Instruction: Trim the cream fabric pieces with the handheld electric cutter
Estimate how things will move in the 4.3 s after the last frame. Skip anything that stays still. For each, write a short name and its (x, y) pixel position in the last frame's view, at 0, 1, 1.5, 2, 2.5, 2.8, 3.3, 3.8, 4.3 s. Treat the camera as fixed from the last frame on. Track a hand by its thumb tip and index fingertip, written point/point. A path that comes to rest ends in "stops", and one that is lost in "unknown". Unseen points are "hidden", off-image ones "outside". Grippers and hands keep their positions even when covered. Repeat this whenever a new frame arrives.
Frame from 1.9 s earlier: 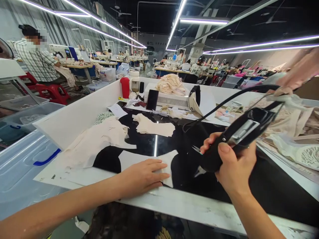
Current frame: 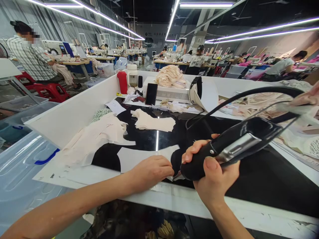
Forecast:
black handheld electric cutter: (228, 147) (227, 145) (230, 145) (224, 144) (223, 145) (225, 148) (239, 131) (222, 123) (218, 123)
cream fabric piece: (147, 158) (146, 158) (146, 157) (146, 157) (146, 157) (146, 158) (143, 164) (138, 164) (139, 164)
left hand: (172, 174)/(171, 178) (169, 180)/(172, 181) (167, 180)/(171, 180) (168, 180)/(171, 180) (168, 180)/(172, 178) (166, 180)/(170, 174) (164, 177)/(168, 175) (171, 165)/(172, 161) (171, 164)/(172, 161)
right hand: (204, 155)/(213, 141) (203, 152)/(213, 138) (207, 149)/(216, 136) (200, 148)/(212, 137) (199, 147)/(210, 137) (199, 152)/(210, 141) (218, 130)/(228, 124) (203, 124)/(210, 125) (200, 123)/(207, 126)

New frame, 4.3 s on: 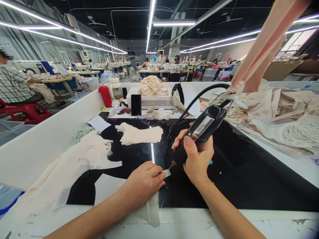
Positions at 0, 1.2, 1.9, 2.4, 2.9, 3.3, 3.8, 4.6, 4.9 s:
black handheld electric cutter: (199, 133) (199, 134) (201, 135) (195, 136) (199, 134) (203, 136) (199, 140) (207, 141) (210, 145)
cream fabric piece: (130, 188) (130, 188) (132, 190) (135, 192) (135, 192) (135, 192) (134, 191) (133, 188) (135, 185)
left hand: (165, 180)/(165, 176) (165, 180)/(167, 176) (158, 183)/(161, 184) (160, 182)/(163, 185) (161, 183)/(163, 184) (159, 182)/(163, 184) (159, 182)/(163, 183) (154, 183)/(163, 181) (148, 185)/(159, 185)
right hand: (183, 135)/(191, 136) (182, 136)/(190, 136) (183, 138)/(192, 133) (179, 138)/(187, 131) (183, 136)/(193, 128) (187, 137)/(196, 130) (182, 143)/(190, 134) (187, 144)/(198, 135) (188, 148)/(200, 140)

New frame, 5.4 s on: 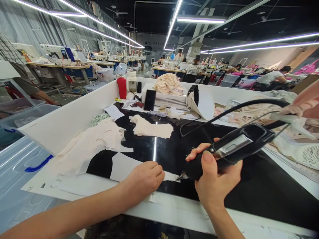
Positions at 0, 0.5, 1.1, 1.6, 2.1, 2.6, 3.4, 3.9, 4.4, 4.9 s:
black handheld electric cutter: (227, 150) (228, 150) (224, 151) (225, 153) (226, 153) (228, 155) (213, 144) (204, 140) (198, 137) (199, 139)
left hand: (155, 174)/(157, 181) (149, 178)/(157, 182) (152, 171)/(157, 176) (157, 171)/(154, 178) (155, 176)/(157, 180) (161, 194)/(165, 180) (163, 206)/(167, 183) (162, 208)/(167, 184) (163, 207)/(167, 185) (157, 185)/(160, 176)
right hand: (201, 149)/(215, 143) (202, 147)/(213, 143) (198, 148)/(211, 145) (197, 151)/(210, 153) (198, 152)/(213, 147) (199, 154)/(214, 148) (191, 143)/(204, 138) (185, 140)/(196, 135) (180, 137)/(189, 132) (178, 140)/(188, 139)

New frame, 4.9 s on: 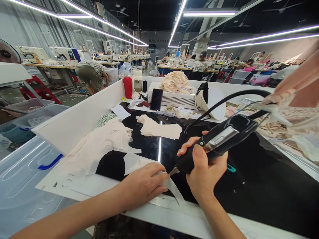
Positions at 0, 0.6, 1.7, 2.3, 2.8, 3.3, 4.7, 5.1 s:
black handheld electric cutter: (216, 142) (215, 144) (211, 141) (226, 137) (247, 159) (234, 160) (233, 152) (235, 152)
cream fabric piece: (149, 167) (148, 168) (148, 167) (151, 170) (156, 175) (154, 173) (153, 170) (153, 168)
left hand: (167, 188)/(170, 178) (164, 194)/(167, 180) (165, 194)/(168, 181) (144, 169)/(153, 173) (158, 179)/(157, 179) (159, 180)/(156, 176) (171, 189)/(172, 184) (170, 188)/(172, 184)
right hand: (191, 142)/(201, 142) (190, 145)/(201, 139) (192, 141)/(202, 135) (206, 136)/(216, 132) (219, 159)/(225, 147) (208, 160)/(216, 149) (208, 153)/(216, 143) (211, 154)/(218, 143)

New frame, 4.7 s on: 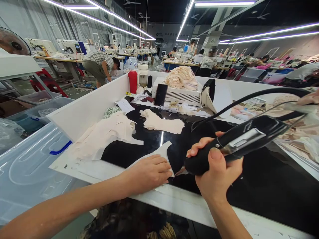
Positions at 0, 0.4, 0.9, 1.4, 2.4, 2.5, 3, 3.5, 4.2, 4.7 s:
black handheld electric cutter: (233, 144) (234, 144) (235, 144) (226, 135) (225, 139) (225, 140) (226, 141) (220, 136) (216, 133) (222, 136)
cream fabric piece: (154, 161) (154, 160) (155, 160) (155, 161) (154, 173) (154, 173) (155, 180) (155, 180) (156, 181) (157, 183)
left hand: (170, 179)/(172, 175) (169, 178)/(171, 174) (168, 179)/(171, 175) (168, 181)/(172, 176) (174, 204)/(176, 183) (174, 205)/(174, 183) (163, 182)/(168, 174) (164, 183)/(169, 175) (163, 186)/(168, 176) (165, 167)/(169, 165)
right hand: (208, 144)/(217, 136) (210, 145)/(219, 136) (210, 144)/(219, 137) (204, 136)/(214, 130) (200, 140)/(211, 133) (201, 142)/(211, 134) (202, 142)/(211, 135) (197, 137)/(208, 130) (193, 133)/(204, 129) (197, 137)/(208, 131)

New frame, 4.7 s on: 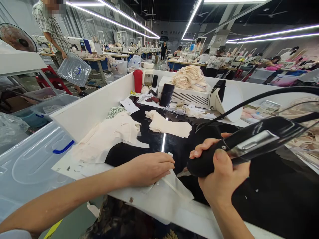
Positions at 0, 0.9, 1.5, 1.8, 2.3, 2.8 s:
black handheld electric cutter: (243, 146) (242, 147) (242, 146) (240, 143) (235, 138) (228, 133)
left hand: (171, 173)/(175, 170) (165, 186)/(171, 174) (164, 187)/(171, 176) (165, 188)/(173, 176) (167, 189)/(173, 177) (168, 191)/(175, 177)
right hand: (213, 145)/(224, 138) (212, 145)/(222, 137) (211, 144)/(224, 138) (211, 142)/(223, 135) (206, 137)/(220, 132) (202, 132)/(216, 128)

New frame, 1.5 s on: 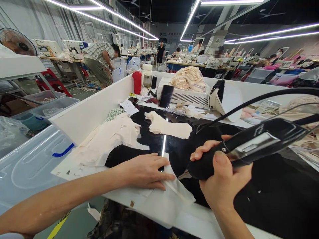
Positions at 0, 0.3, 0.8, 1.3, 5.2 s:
black handheld electric cutter: (244, 148) (241, 144) (236, 140) (228, 134) hidden
right hand: (212, 146)/(225, 139) (211, 143)/(224, 137) (207, 139)/(220, 134) (203, 134)/(216, 129) (153, 120)/(153, 119)

